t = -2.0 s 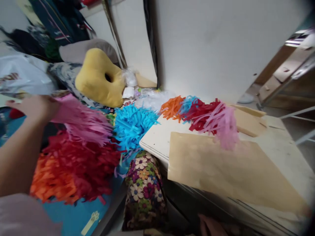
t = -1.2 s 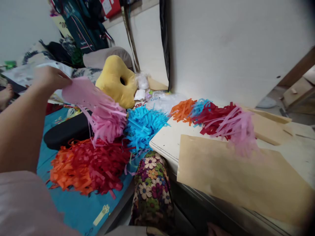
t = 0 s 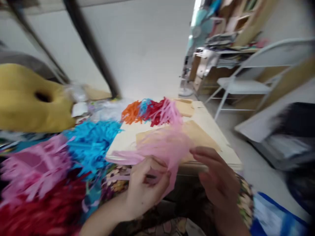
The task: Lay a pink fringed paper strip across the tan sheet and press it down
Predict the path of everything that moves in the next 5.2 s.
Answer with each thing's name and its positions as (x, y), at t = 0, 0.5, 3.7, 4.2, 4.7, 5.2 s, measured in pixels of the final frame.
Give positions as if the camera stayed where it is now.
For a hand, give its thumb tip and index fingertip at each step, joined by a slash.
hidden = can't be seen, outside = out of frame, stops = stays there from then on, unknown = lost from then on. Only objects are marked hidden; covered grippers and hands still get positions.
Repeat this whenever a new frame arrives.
pink fringed paper strip: (165, 152) (174, 192) (179, 155) (178, 146) (173, 142) (175, 144)
left hand: (164, 172)/(162, 178) (173, 179)/(178, 180) (160, 188)/(167, 188) (150, 162)/(161, 148) (132, 147)/(142, 136) (138, 145)/(146, 133)
right hand: (197, 172)/(192, 160) (195, 175)/(195, 177) (194, 137)/(200, 146) (217, 152)/(206, 149) (218, 149)/(216, 148) (225, 152)/(227, 151)

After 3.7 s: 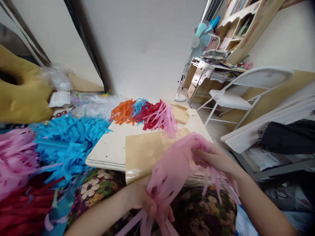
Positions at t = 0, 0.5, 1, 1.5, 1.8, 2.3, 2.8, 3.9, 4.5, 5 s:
pink fringed paper strip: (173, 167) (171, 155) (166, 149) (168, 152) (167, 151) (168, 145) (169, 157) (163, 160) (163, 154) (164, 155)
left hand: (149, 212)/(155, 207) (139, 173)/(152, 156) (119, 153)/(132, 139) (127, 151)/(137, 136) (137, 146)/(140, 125) (170, 187)/(170, 150) (166, 177)/(166, 171) (107, 137)/(111, 128) (159, 157)/(156, 160) (158, 150)/(149, 152)
right hand: (191, 148)/(195, 158) (210, 165)/(199, 160) (210, 160)/(209, 159) (217, 164)/(219, 164) (215, 160)/(211, 151) (168, 192)/(166, 152) (174, 179)/(167, 164) (173, 165)/(163, 156) (169, 157)/(165, 157) (174, 159)/(167, 150)

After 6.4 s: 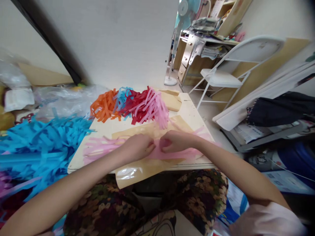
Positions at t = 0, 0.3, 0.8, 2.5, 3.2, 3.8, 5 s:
left hand: (154, 145)/(148, 151) (154, 142)/(143, 149) (154, 140)/(145, 146) (158, 147)/(149, 155) (151, 140)/(143, 148) stops
right hand: (165, 149)/(167, 151) (174, 147)/(175, 150) (175, 152)/(178, 151) unknown

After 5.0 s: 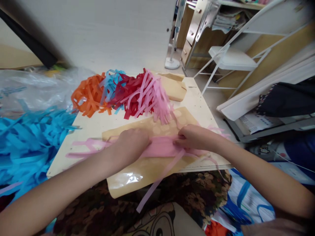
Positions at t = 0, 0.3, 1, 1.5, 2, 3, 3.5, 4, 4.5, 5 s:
pink fringed paper strip: (159, 147) (163, 147) (166, 149) (170, 147) (170, 146) (161, 146) (161, 148) stops
left hand: (146, 139)/(139, 146) (150, 134)/(151, 136) (161, 142)/(162, 141) (159, 142)/(160, 142) (158, 142)/(159, 143) (140, 146)/(156, 139) (157, 139)/(159, 141) (154, 172)/(158, 156) (164, 177)/(161, 154) (157, 181)/(153, 153)
right hand: (176, 141)/(184, 145) (176, 141)/(183, 142) (179, 149)/(170, 142) (201, 162)/(193, 159) (218, 151)/(213, 146) (156, 171)/(166, 135) (155, 174)/(167, 138) (154, 174)/(168, 138) (155, 172)/(167, 139) (163, 174)/(173, 137)

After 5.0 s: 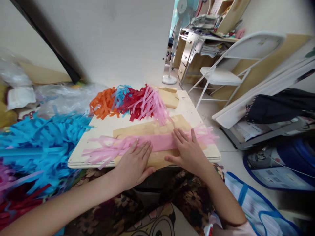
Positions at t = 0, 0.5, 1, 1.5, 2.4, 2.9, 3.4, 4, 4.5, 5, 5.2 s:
pink fringed paper strip: (158, 142) (157, 143) (162, 143) (159, 143) (160, 149) (162, 149) (162, 149) (163, 149) (163, 148) (160, 146) (159, 144)
left hand: (156, 168)/(153, 147) (156, 175)/(153, 148) (156, 155)/(153, 151) (154, 152)/(154, 155) (156, 147)/(151, 153) (154, 144)/(147, 150) (152, 143)/(145, 148) (152, 144)/(145, 148) (151, 142)/(154, 139) (155, 149)/(155, 149) (158, 156)/(157, 149)
right hand: (161, 160)/(169, 134) (150, 183)/(159, 148) (169, 158)/(170, 150) (162, 155)/(162, 156) (169, 151)/(166, 155) (177, 146)/(181, 153) (178, 146)/(182, 153) (179, 144)/(184, 152) (179, 144)/(179, 145) (174, 151)/(168, 143) (168, 151)/(167, 142)

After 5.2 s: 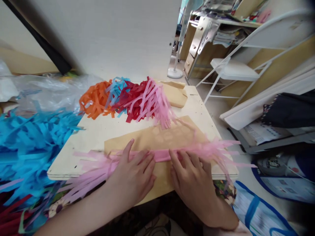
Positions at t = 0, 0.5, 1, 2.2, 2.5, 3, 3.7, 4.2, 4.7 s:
pink fringed paper strip: (160, 155) (155, 154) (159, 156) (156, 157) (157, 162) (160, 163) (160, 161) stops
left hand: (157, 172)/(157, 162) (149, 170)/(155, 160) (149, 169)/(154, 162) (151, 161)/(148, 166) (152, 162)/(146, 168) (146, 162)/(140, 170) (143, 157)/(136, 164) (143, 156)/(137, 164) (146, 160)/(149, 162)
right hand: (171, 165)/(169, 151) (143, 201)/(153, 156) (157, 186)/(166, 154) (163, 162)/(161, 163) (163, 165)/(164, 168) (178, 163)/(178, 169) (176, 157)/(183, 161) (176, 155)/(183, 160) (176, 161)/(170, 160)

